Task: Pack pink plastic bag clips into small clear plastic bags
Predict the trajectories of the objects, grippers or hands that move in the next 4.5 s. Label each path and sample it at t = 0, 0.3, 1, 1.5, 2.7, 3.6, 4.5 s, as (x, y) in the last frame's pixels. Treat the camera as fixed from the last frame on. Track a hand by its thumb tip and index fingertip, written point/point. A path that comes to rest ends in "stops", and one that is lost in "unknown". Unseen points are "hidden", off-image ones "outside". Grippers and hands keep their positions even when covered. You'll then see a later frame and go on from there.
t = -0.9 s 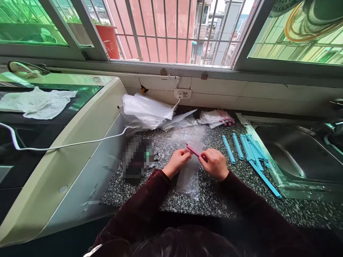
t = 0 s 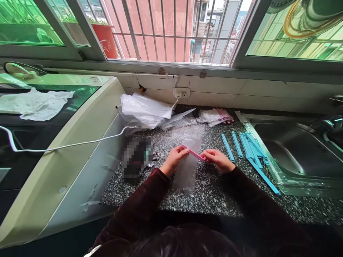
left hand: (190, 149)/(187, 153) (191, 150)/(188, 154) (192, 152)/(190, 153) (189, 147)/(191, 151) (184, 143)/(188, 150) stops
right hand: (201, 154)/(200, 159) (198, 159)/(200, 161) (199, 157)/(201, 159) (201, 154)/(201, 154) (201, 154)/(199, 154) (202, 154)/(199, 153) (202, 153)/(199, 151)

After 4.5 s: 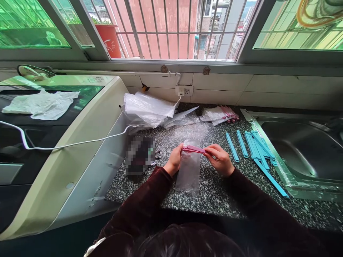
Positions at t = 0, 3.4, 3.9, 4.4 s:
pink bag clip: (195, 150) (207, 148) stops
left hand: (185, 142)/(187, 148) (178, 141)/(179, 147) (178, 140)/(179, 147) unknown
right hand: (205, 153)/(202, 150) (210, 150)/(208, 148) stops

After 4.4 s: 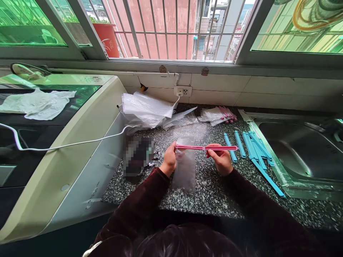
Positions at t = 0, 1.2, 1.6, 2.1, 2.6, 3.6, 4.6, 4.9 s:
right hand: (208, 150)/(207, 147) (201, 153)/(202, 151) (205, 150)/(205, 150) (208, 146)/(209, 146) (204, 150)/(205, 150) (203, 151)/(204, 151) (208, 152)/(209, 149) (208, 153)/(214, 146)

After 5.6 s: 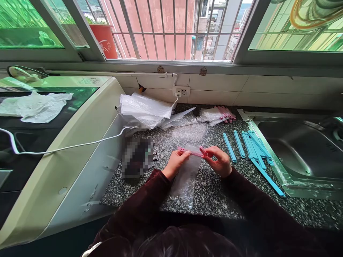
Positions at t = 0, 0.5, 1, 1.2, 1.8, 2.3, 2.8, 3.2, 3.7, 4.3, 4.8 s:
pink bag clip: (198, 153) (195, 152) (194, 152) (193, 152) (193, 154) (193, 155) (194, 156) (193, 155) (193, 154) (194, 152) (199, 145)
small clear plastic bag: (186, 175) (184, 177) (183, 179) (183, 179) (184, 179) (184, 179) (185, 179) (187, 178) (188, 178) (190, 177) (193, 167)
left hand: (192, 151)/(192, 156) (192, 152)/(190, 157) (193, 153)/(191, 157) (193, 155)/(192, 156) (193, 155)/(193, 156) (195, 153)/(193, 157) (193, 152)/(189, 158) (193, 152)/(189, 159) (192, 151)/(189, 155) (193, 153)/(191, 156) (197, 161)/(197, 168)
right hand: (203, 156)/(203, 152) (200, 158)/(199, 154) (199, 157)/(198, 154) (199, 157)/(197, 154) (198, 158)/(195, 155) (197, 159)/(195, 157) (199, 156)/(199, 149) (198, 158)/(202, 160) (198, 158)/(202, 160) (199, 156)/(203, 159) (206, 149)/(208, 151)

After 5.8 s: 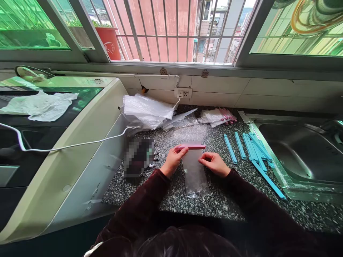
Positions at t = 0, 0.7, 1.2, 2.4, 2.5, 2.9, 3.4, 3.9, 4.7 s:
pink bag clip: (192, 147) (195, 152) (209, 134) (223, 108) (223, 108) (221, 108) (223, 111) hidden hidden
small clear plastic bag: (195, 171) (195, 174) (202, 155) (215, 113) (215, 113) (212, 114) stops
large clear plastic bag: (181, 120) (181, 120) (181, 120) (181, 120) (181, 120) (181, 120) (181, 119) (201, 128) (227, 179)
left hand: (188, 148)/(189, 146) (192, 151)/(193, 152) (206, 151)/(204, 152) (206, 119)/(207, 111) (206, 120)/(207, 111) (201, 121)/(203, 114) (185, 123)/(184, 115) (185, 127)/(184, 123) (184, 187)/(187, 195)
right hand: (197, 160)/(201, 163) (202, 154)/(200, 151) (216, 139)/(216, 139) (223, 112)/(226, 112) (223, 112)/(226, 113) (219, 111)/(222, 110) (195, 108)/(194, 110) (208, 110)/(206, 114) (235, 126)/(236, 129)

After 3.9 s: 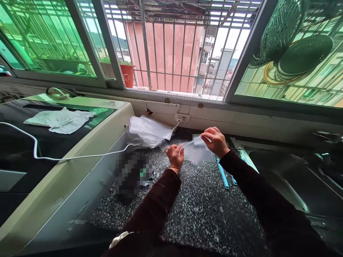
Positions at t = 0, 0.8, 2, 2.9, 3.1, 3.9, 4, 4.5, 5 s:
large clear plastic bag: (195, 150) (214, 200) (179, 204) (197, 216) (195, 215) (195, 191) (195, 189) (197, 189) (189, 194)
left hand: (182, 148)/(181, 145) (175, 207)/(177, 218) (174, 177)/(174, 183) (188, 176)/(187, 168) (185, 175)/(184, 178) (178, 170)/(177, 172) (178, 171)/(176, 173) (176, 172)/(173, 172) (175, 175)/(176, 169)
right hand: (201, 135)/(200, 138) (220, 151)/(222, 154) (206, 174)/(206, 176) (202, 171)/(204, 172) (206, 173)/(207, 173) (230, 180)/(231, 181) (231, 178)/(231, 178) (232, 188)/(229, 188) (217, 214)/(211, 215)

